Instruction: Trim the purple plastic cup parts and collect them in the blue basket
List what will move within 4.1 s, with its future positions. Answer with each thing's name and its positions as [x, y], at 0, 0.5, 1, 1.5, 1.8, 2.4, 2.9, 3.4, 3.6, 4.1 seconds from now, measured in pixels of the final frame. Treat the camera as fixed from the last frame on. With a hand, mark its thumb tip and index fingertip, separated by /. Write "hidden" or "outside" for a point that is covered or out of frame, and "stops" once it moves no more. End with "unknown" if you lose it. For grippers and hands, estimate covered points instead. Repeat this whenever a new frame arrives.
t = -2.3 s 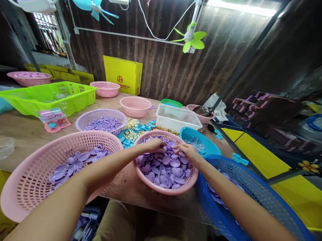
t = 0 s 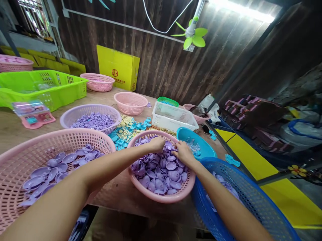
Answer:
purple plastic cup part: hidden hidden hidden hidden hidden [181, 161] [190, 161] hidden hidden hidden
left hand: [161, 152]/[162, 152] [164, 136]/[165, 137] [160, 146]/[162, 148] [159, 145]/[160, 148] [161, 146]/[160, 147] [164, 139]/[166, 144] [162, 147]/[161, 151] [233, 185]/[224, 177] [199, 169]/[200, 163] [170, 163]/[169, 167]
right hand: [174, 151]/[175, 150] [175, 149]/[172, 146] [173, 146]/[170, 145] [169, 150]/[168, 150] [169, 146]/[169, 148] [180, 164]/[180, 161] [194, 160]/[197, 164] [233, 184]/[241, 191] [223, 178]/[223, 178] [183, 161]/[179, 161]

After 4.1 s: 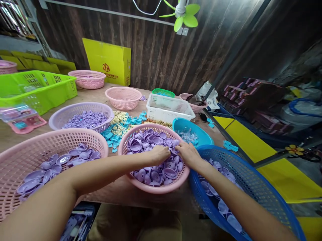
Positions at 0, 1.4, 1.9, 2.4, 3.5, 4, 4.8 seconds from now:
purple plastic cup part: hidden hidden [168, 150] [213, 172] hidden hidden hidden
purple plastic cup part: hidden hidden [176, 144] [224, 152] hidden hidden hidden
left hand: [166, 155]/[165, 158] [175, 143]/[170, 146] [172, 146]/[172, 149] [218, 164]/[215, 159] [169, 151]/[169, 146] [161, 144]/[161, 147] unknown
right hand: [179, 151]/[176, 152] [181, 154]/[183, 155] [180, 149]/[179, 151] [226, 146]/[226, 148] [194, 154]/[195, 158] [186, 157]/[179, 156] [195, 159]/[202, 164]

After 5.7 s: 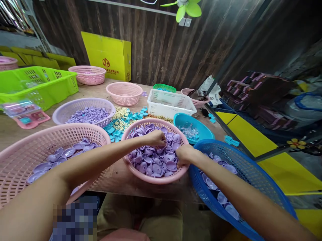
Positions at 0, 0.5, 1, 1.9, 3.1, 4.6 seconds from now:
purple plastic cup part: hidden [164, 146] [182, 156] hidden hidden hidden
left hand: [163, 144]/[163, 147] [168, 147]/[164, 147] [184, 155]/[183, 156] [177, 151]/[178, 148] unknown

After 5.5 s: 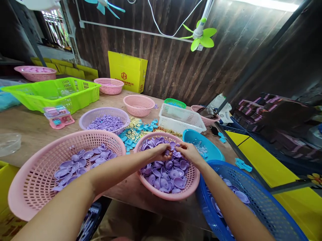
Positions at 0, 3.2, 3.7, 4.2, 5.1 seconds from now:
right hand: [175, 148]/[175, 150] [182, 155]/[179, 154] [182, 156]/[184, 159] [175, 174]/[173, 172] [180, 174]/[177, 176]

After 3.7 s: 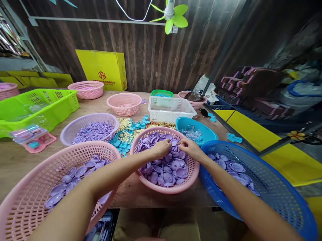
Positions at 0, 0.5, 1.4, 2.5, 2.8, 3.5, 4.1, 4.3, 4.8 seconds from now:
left hand: [169, 149]/[171, 151] [167, 147]/[169, 148] [168, 159]/[168, 162] [173, 160]/[175, 161] [166, 160]/[169, 163] [171, 168]/[174, 165] [175, 166]/[179, 166] [176, 163]/[177, 165] [173, 163]/[176, 162]
right hand: [179, 146]/[182, 148] [177, 165]/[174, 164] [182, 164]/[179, 167] [178, 173]/[178, 175] [175, 175]/[176, 175] [180, 168]/[175, 167] [200, 164]/[200, 162] [178, 175]/[179, 174] [187, 165]/[184, 168]

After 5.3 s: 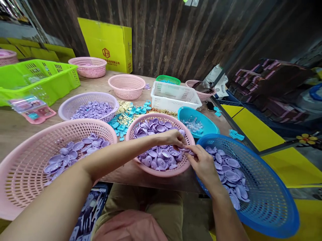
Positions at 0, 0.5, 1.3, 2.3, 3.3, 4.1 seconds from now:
left hand: [185, 147]/[186, 150] [162, 153]/[164, 155] [167, 147]/[169, 145] unknown
right hand: [186, 152]/[182, 148] [193, 152]/[192, 148] [175, 150]/[173, 152] [203, 157]/[197, 157] [218, 161]/[215, 161] [209, 163]/[206, 164]

